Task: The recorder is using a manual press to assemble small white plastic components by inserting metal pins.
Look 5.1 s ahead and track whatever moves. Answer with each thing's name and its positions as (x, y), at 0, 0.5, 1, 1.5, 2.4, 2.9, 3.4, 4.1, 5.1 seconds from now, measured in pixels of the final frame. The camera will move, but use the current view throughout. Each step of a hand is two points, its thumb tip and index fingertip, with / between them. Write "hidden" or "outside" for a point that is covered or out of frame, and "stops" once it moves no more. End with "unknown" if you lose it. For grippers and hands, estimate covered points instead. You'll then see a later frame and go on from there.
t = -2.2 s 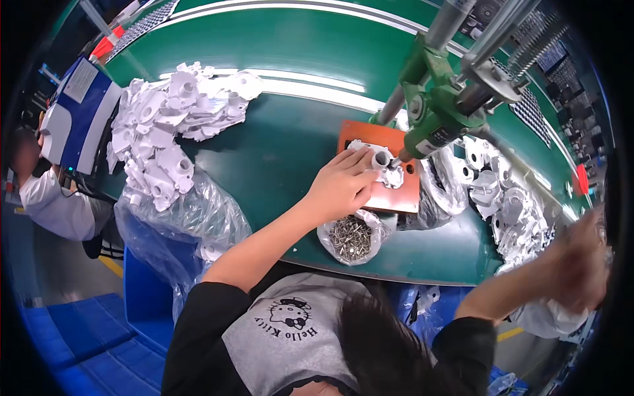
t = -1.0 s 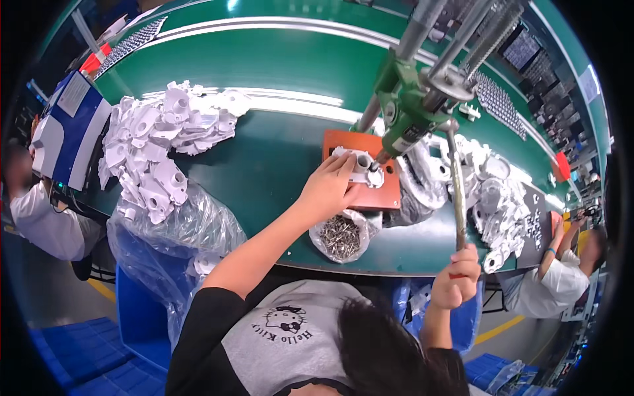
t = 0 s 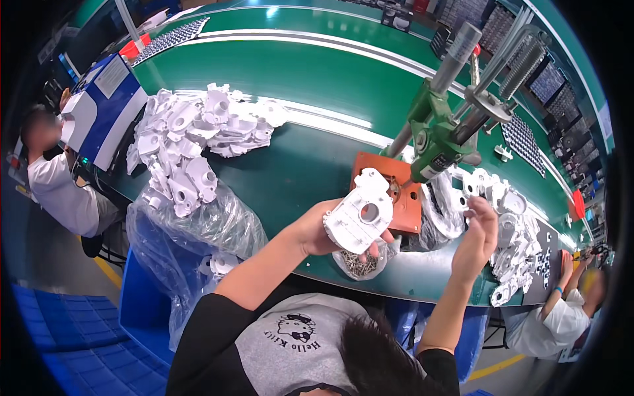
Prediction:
white plastic housing with round collar: (390, 212) (379, 242) (382, 243) (380, 246) (358, 282) (345, 276) (349, 290) (351, 275) (330, 292)
white plastic plate with hole and tab: (360, 212) (369, 236) (367, 268) (369, 271) (349, 282) (335, 276) (334, 293) (342, 276) (313, 286)
small black roller: hidden hidden (392, 237) (385, 227) (351, 261) (338, 257) hidden hidden hidden
left hand: (355, 196)/(386, 210) (367, 212)/(378, 211) (383, 259)/(395, 219) (384, 250)/(381, 222) (346, 257)/(349, 249) (331, 251)/(332, 253) (330, 269)/(326, 275) (344, 250)/(344, 244) (311, 257)/(307, 266)
right hand: (474, 221)/(476, 202) (409, 250)/(408, 209) (379, 256)/(389, 206) (381, 264)/(377, 222) (347, 288)/(346, 259) (335, 285)/(331, 257) (345, 300)/(331, 272) (339, 283)/(338, 255) (320, 301)/(320, 267)

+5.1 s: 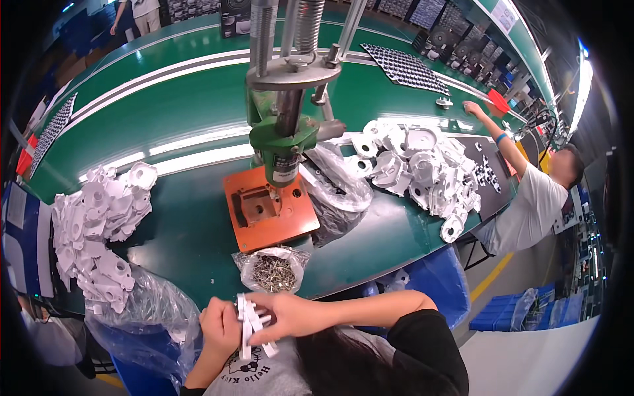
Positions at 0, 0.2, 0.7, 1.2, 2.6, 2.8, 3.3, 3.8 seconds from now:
white plastic housing with round collar: (260, 327) (282, 347) (295, 287) (261, 282) (299, 250) (286, 248) (281, 212) (265, 200)
white plastic plate with hole and tab: (244, 327) (263, 349) (211, 276) (250, 292) (298, 262) (283, 260) hidden hidden
left hand: (226, 303)/(228, 313) (249, 333)/(245, 339) (201, 253)/(210, 249) (229, 264)/(227, 262) (208, 227)/(215, 228) (205, 222)/(207, 220) (240, 216)/(239, 211) (249, 220)/(247, 214)
right hand: (253, 341)/(241, 307) (278, 358)/(256, 327) (289, 292)/(268, 268) (245, 296)/(238, 263) (303, 259)/(295, 223) (286, 266)/(291, 219) (285, 228)/(297, 193) (276, 218)/(276, 178)

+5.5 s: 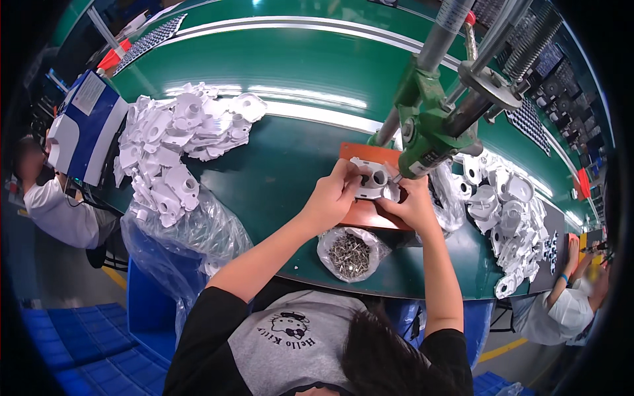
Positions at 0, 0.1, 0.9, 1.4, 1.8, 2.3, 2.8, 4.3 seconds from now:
white plastic housing with round collar: (374, 180) (372, 183) (380, 190) (369, 193) (378, 186) (371, 183) stops
small black roller: hidden hidden (381, 173) (386, 180) (387, 180) stops
left hand: (355, 177)/(353, 172) (347, 174)/(346, 169) (380, 182)/(377, 175) (382, 178)/(385, 174) (381, 177)/(386, 155) (371, 232)/(372, 195) (373, 225)/(371, 195) (376, 214)/(370, 196)
right hand: (380, 203)/(385, 166) (379, 202)/(384, 165) (417, 206)/(420, 193) (428, 206)/(426, 198) (392, 181)/(396, 174) (390, 182)/(395, 167) (367, 254)/(367, 247) (354, 249)/(353, 241)

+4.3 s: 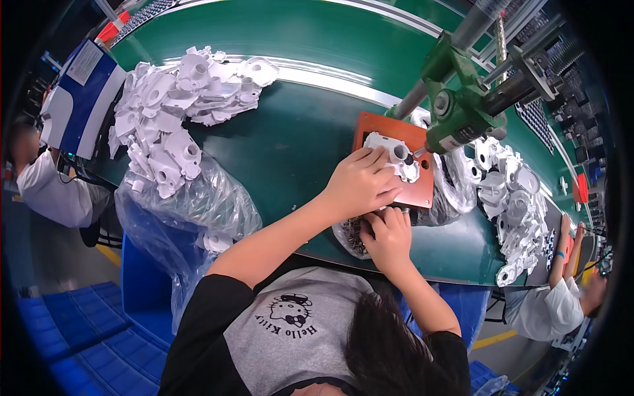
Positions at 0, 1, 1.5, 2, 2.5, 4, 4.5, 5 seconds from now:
metal press lever with red tip: (500, 45) (500, 45) (500, 45) (500, 45) (500, 45) (502, 57) (517, 191) (528, 97)
small metal pin: hidden hidden (390, 215) (423, 176) (415, 159) hidden hidden hidden
right hand: (367, 224)/(368, 215) (367, 225)/(367, 215) (383, 217)/(387, 216) (427, 178)/(427, 174) (416, 157)/(418, 153) (522, 37)/(509, 21) (559, 144)/(587, 133) (572, 79)/(560, 49)

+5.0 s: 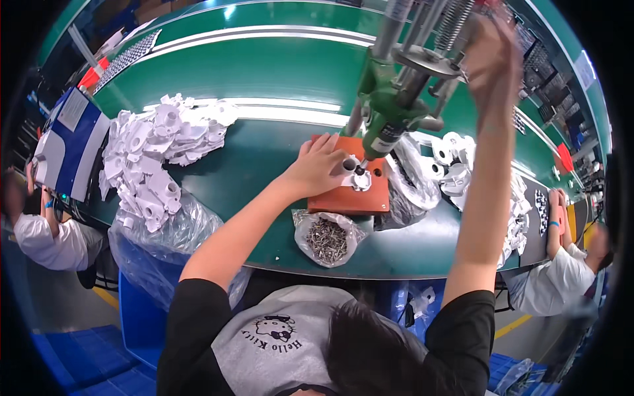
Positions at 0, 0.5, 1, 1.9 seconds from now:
metal press lever with red tip: (454, 81) (433, 35) stops
white plastic housing with round collar: (350, 170) (318, 95) (321, 77) (321, 77)
white plastic plate with hole and tab: hidden hidden (169, 112) (298, 214)
white plastic housing with round collar: hidden (463, 179) (466, 170) (345, 226)
left hand: (344, 175)/(347, 150) (327, 103)/(316, 87) (181, 116)/(171, 104) (291, 200)/(298, 203)
right hand: (504, 47)/(488, 23) (456, 185)/(462, 170) (465, 183)/(473, 178) (333, 247)/(364, 195)

